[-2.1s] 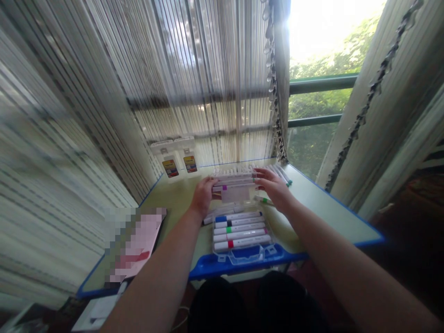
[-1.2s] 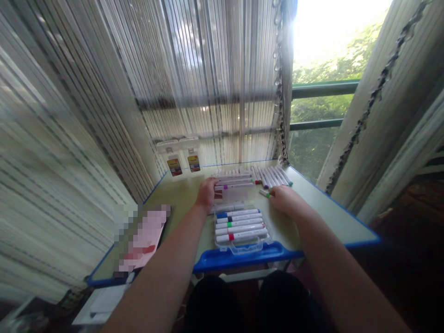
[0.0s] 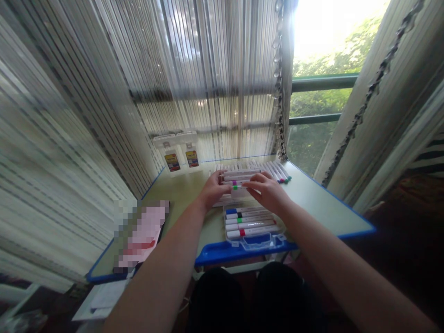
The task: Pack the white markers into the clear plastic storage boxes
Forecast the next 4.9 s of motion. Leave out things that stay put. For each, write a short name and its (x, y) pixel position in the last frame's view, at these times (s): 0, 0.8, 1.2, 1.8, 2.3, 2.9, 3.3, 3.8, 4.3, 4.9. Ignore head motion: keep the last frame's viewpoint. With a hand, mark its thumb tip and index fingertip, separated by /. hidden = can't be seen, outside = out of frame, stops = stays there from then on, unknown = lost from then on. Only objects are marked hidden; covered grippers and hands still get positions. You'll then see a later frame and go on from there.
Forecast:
clear hinged plastic marker case: (247, 203) (243, 201) (244, 201) (246, 200) (246, 199) (245, 199) (246, 199) (241, 200) stops
left hand: (235, 190)/(231, 174) (230, 187)/(228, 173) (233, 186)/(229, 174) (232, 187)/(231, 178) (233, 189)/(232, 179) (232, 184)/(231, 179) (226, 178)/(228, 177) stops
right hand: (249, 189)/(240, 187) (251, 184)/(254, 172) (253, 184)/(252, 179) (260, 184)/(256, 172) (259, 184)/(257, 174) (257, 184)/(256, 182) (258, 184)/(258, 181) (236, 223)/(232, 221) (224, 226)/(223, 229) (221, 224)/(222, 227)

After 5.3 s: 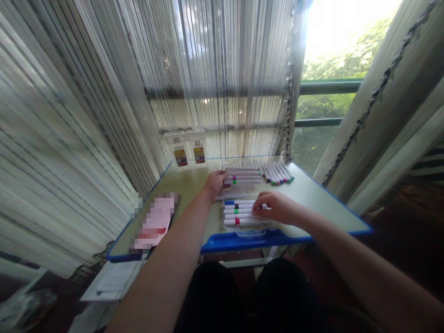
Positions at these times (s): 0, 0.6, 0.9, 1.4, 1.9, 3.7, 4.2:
clear hinged plastic marker case: (242, 197) (244, 198) (249, 199) (253, 196) (253, 197) (250, 200) (248, 198)
white marker with green cap: (242, 182) (244, 183) (247, 184) (251, 182) (252, 183) (246, 186) (245, 184)
white marker: hidden hidden hidden (228, 192) (225, 189) (241, 173) (243, 184)
left hand: (231, 173)/(230, 175) (230, 176)/(232, 174) (226, 179)/(231, 179) (228, 194)/(230, 188) (223, 190)/(223, 189) unknown
right hand: (254, 211)/(252, 213) (257, 174)/(262, 163) (260, 174)/(259, 166) (266, 173)/(266, 165) (266, 171)/(265, 166) (253, 178)/(252, 176) (253, 182)/(253, 182)

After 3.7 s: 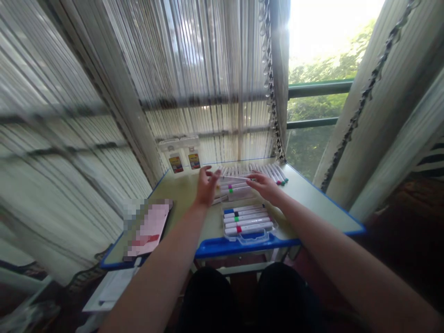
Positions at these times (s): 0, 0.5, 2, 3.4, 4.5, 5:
clear hinged plastic marker case: (242, 203) (241, 202) (238, 201) (243, 197) (243, 197) (249, 196)
white marker with green cap: (238, 190) (237, 188) (234, 188) (241, 183) (242, 183) (247, 183)
white marker: (233, 178) (235, 188) (234, 193) (241, 188) (242, 188) (247, 186)
right hand: (245, 182)/(244, 180) (245, 186)/(246, 185) (248, 190)/(249, 189) (248, 187)/(253, 177) (255, 175)/(256, 175) (262, 176)/(261, 175)

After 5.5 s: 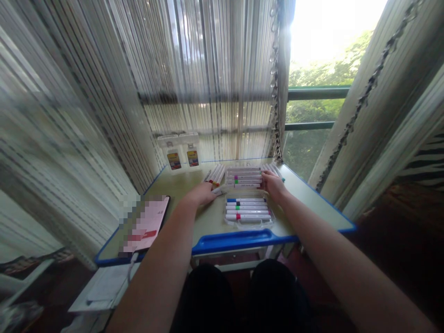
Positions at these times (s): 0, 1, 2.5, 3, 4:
white marker with green cap: (244, 182) (242, 182) (244, 184) (241, 184) (236, 185)
white marker: (216, 190) (238, 189) (232, 175) (232, 178) (235, 193)
left hand: (216, 197)/(215, 196) (233, 191)/(236, 186) (235, 177)/(236, 178) (235, 179)/(235, 179) (218, 172)/(214, 171)

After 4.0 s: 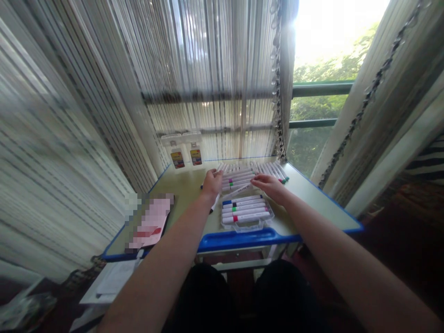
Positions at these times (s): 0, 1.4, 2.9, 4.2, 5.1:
left hand: (221, 169)/(217, 169) (215, 173)/(216, 167) (225, 197)/(230, 172) (228, 198)/(228, 175) (228, 195)/(230, 173)
right hand: (250, 181)/(251, 182) (248, 191)/(248, 192) (254, 189)/(252, 190) (254, 189)/(256, 193) (251, 187)/(253, 174)

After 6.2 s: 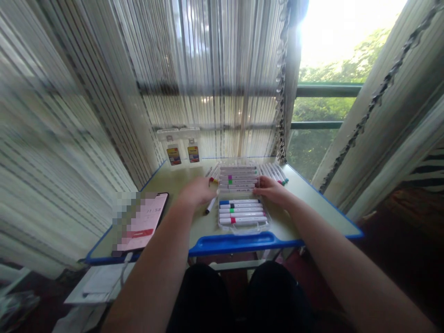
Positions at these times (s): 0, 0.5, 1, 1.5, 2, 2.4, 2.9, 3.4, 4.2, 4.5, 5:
white marker with dark cap: (211, 204) (214, 204) (199, 192) (232, 190) (225, 179) (230, 178) (234, 184) (238, 187) (241, 196) stops
left hand: (215, 194)/(211, 187) (216, 199)/(214, 199) (215, 183)/(215, 188) (225, 194)/(232, 193) (228, 177)/(229, 179) (229, 181)/(223, 177) (232, 183)/(234, 181) (233, 181)/(229, 184) (233, 195)/(235, 195) (226, 196)/(227, 196) (223, 183)/(214, 179)
right hand: (251, 191)/(251, 182) (250, 192)/(250, 181) (250, 191)/(249, 181) (251, 191)/(249, 182) (251, 192)/(248, 182) (251, 189)/(250, 182) (250, 192)/(248, 182) (248, 189)/(248, 187) (254, 194)/(252, 193) (255, 194)/(252, 191) (254, 195)/(252, 177)

